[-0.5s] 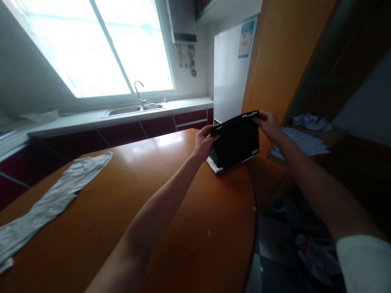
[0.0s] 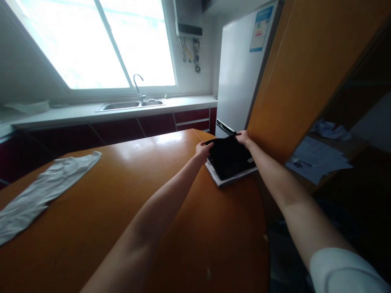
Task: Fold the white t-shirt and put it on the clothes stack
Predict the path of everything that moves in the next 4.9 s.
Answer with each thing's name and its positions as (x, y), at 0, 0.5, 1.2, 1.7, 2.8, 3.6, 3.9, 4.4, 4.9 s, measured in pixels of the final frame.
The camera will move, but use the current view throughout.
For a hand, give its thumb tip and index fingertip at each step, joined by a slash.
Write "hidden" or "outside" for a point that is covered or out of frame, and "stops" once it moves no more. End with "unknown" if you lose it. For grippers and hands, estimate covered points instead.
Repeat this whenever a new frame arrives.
white t-shirt: (43, 187) (43, 187) (43, 187) (43, 187) outside outside outside (52, 239) (95, 221)
left hand: (214, 143)/(210, 142) (197, 146)/(198, 139) (128, 211)/(134, 198) (126, 240)/(127, 219) outside outside/(7, 239) (97, 253)/(110, 236) (53, 253)/(67, 246) (70, 247)/(85, 231)
right hand: (233, 138)/(234, 137) (220, 143)/(223, 139) (180, 169)/(184, 157) (141, 230)/(148, 210) (146, 231)/(153, 212) (147, 230)/(153, 212) (146, 230)/(152, 212) (126, 247)/(124, 233) (140, 233)/(145, 224)

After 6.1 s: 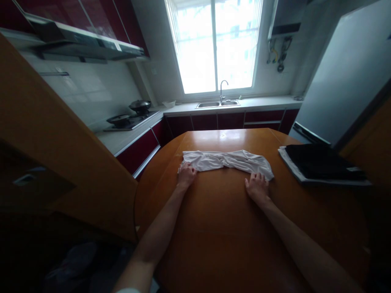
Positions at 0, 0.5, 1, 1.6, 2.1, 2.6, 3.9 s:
white t-shirt: (226, 160) (228, 169) (227, 170) (228, 176) (252, 183) (234, 163) (234, 183)
left hand: (195, 168)/(195, 172) (199, 169)/(199, 168) (200, 167)/(201, 167) (207, 174)/(211, 170) (221, 181)/(223, 178) (178, 159)/(180, 156) (197, 202)/(203, 192)
right hand: (247, 179)/(251, 177) (251, 173)/(251, 169) (241, 177)/(236, 175) (237, 181)/(236, 180) (290, 188)/(287, 184) (196, 155)/(197, 143) (266, 208)/(259, 198)

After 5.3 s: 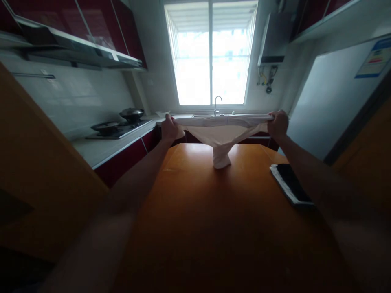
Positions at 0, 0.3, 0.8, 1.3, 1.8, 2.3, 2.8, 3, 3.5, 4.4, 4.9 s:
white t-shirt: (221, 135) (223, 134) (220, 199) (220, 217) (224, 233) (228, 238) (223, 221) (224, 222) (224, 244) stops
left hand: (174, 122)/(174, 120) (169, 126)/(171, 125) (163, 216)/(170, 217) (186, 250)/(201, 242) (195, 266)/(202, 253) (193, 263)/(203, 256) (159, 232)/(164, 227) (156, 225)/(160, 220) (211, 274)/(217, 247) (190, 222)/(194, 209) (167, 263)/(174, 238)
right hand: (270, 117)/(268, 115) (267, 129)/(264, 128) (269, 214)/(264, 214) (265, 238)/(256, 236) (266, 254)/(267, 258) (277, 250)/(267, 244) (287, 221)/(287, 221) (291, 207)/(290, 203) (262, 272)/(252, 243) (254, 241)/(248, 224) outside

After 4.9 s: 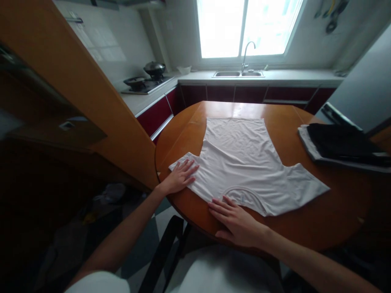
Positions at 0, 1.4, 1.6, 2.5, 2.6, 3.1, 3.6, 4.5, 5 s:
white t-shirt: (240, 164) (240, 164) (236, 162) (236, 156) stops
left hand: (195, 178)/(198, 166) (215, 160)/(218, 148) (209, 132)/(210, 127) (222, 115)/(220, 111) (224, 114)/(222, 109) (219, 146)/(215, 137) (226, 148)/(223, 138) (228, 158)/(228, 149) unknown
right hand: (216, 237)/(207, 211) (267, 174)/(265, 162) (265, 138)/(265, 133) (263, 117)/(267, 115) (262, 116)/(266, 114) (254, 145)/(259, 138) (256, 145)/(262, 138) (271, 144)/(274, 142) (272, 130)/(276, 129)

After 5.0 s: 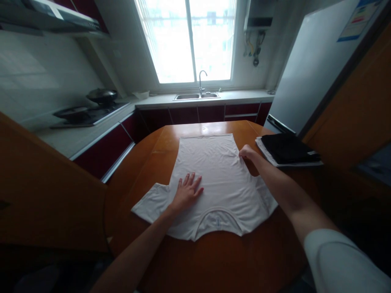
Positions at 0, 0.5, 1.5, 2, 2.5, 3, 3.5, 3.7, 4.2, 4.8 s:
right hand: (236, 147)/(240, 145) (236, 154)/(242, 151) (227, 144)/(229, 141) (224, 141)/(225, 137) (224, 139)/(228, 135) (222, 138)/(224, 133) (228, 210)/(222, 194) (227, 211)/(221, 195) (218, 192)/(215, 181) (217, 194)/(214, 188)

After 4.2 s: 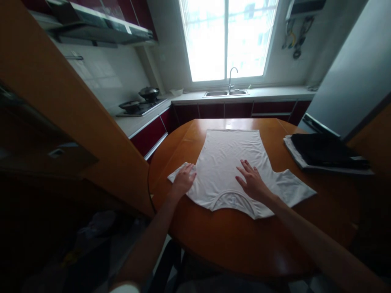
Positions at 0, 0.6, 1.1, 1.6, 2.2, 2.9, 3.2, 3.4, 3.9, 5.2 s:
left hand: (194, 174)/(194, 165) (172, 176)/(170, 177) (173, 176)/(171, 175) (193, 165)/(192, 162) (202, 163)/(204, 162) (205, 164)/(204, 164) (206, 166)/(205, 167) (203, 162)/(202, 162) (197, 162)/(203, 161) (209, 170)/(212, 165)
right hand: (237, 177)/(235, 169) (237, 180)/(233, 175) (237, 180)/(233, 175) (237, 179)/(234, 175) (229, 185)/(225, 183) (220, 186)/(211, 178) (221, 189)/(214, 187) (221, 190)/(215, 190) (217, 192)/(212, 191) (217, 192)/(213, 192)

